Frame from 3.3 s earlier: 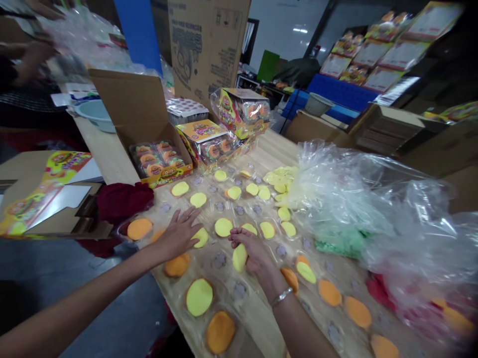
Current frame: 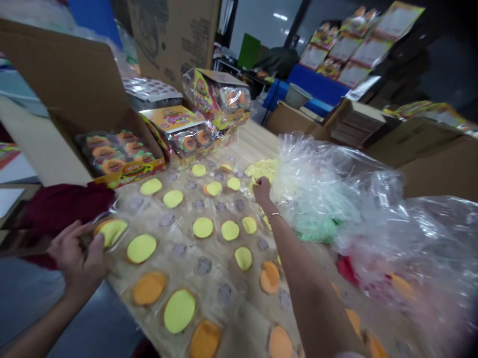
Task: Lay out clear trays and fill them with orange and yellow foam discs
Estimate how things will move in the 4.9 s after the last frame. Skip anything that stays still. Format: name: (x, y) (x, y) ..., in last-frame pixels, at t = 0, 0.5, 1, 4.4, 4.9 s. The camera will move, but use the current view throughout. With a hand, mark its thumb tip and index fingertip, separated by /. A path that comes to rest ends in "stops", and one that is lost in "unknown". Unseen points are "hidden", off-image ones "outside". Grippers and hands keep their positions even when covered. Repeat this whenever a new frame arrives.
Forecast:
yellow foam disc: hidden (161, 305) (156, 290) hidden hidden
yellow foam disc: (255, 184) (178, 272) (203, 343) hidden hidden
right hand: (255, 186)/(255, 182) (175, 284)/(186, 279) (209, 351)/(201, 339) unknown

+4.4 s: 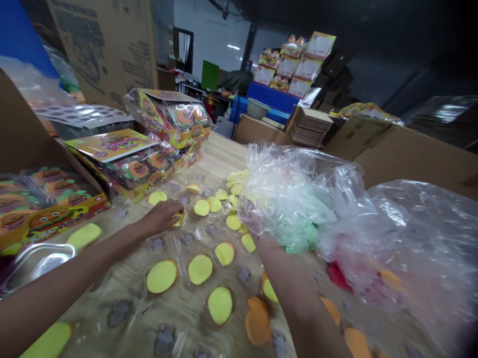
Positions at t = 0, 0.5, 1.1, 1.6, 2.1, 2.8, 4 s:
yellow foam disc: (178, 218) (176, 217) (241, 260) outside outside outside outside
yellow foam disc: hidden hidden hidden hidden hidden outside (274, 283)
yellow foam disc: hidden hidden hidden hidden hidden outside (312, 303)
stack of yellow foam discs: hidden hidden (250, 234) outside outside hidden hidden
left hand: (179, 216)/(181, 217) (174, 211)/(180, 208) (257, 259)/(254, 245) outside outside outside/(286, 335) (273, 274)/(273, 274)

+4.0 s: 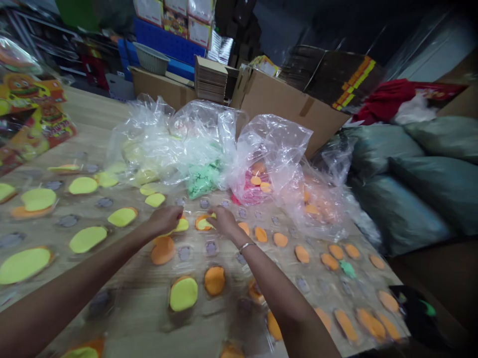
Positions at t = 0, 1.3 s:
left hand: (176, 219)/(180, 219) (214, 258)/(217, 245)
right hand: (209, 220)/(208, 215) (215, 261)/(219, 259)

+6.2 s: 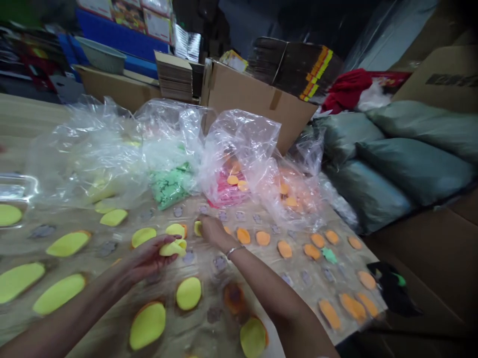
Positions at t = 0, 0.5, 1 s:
stack of yellow foam discs: hidden (197, 239) (213, 238)
yellow foam disc: hidden (206, 231) (224, 231)
right hand: (203, 228)/(198, 223) (207, 227)/(206, 225) (223, 230)/(222, 228)

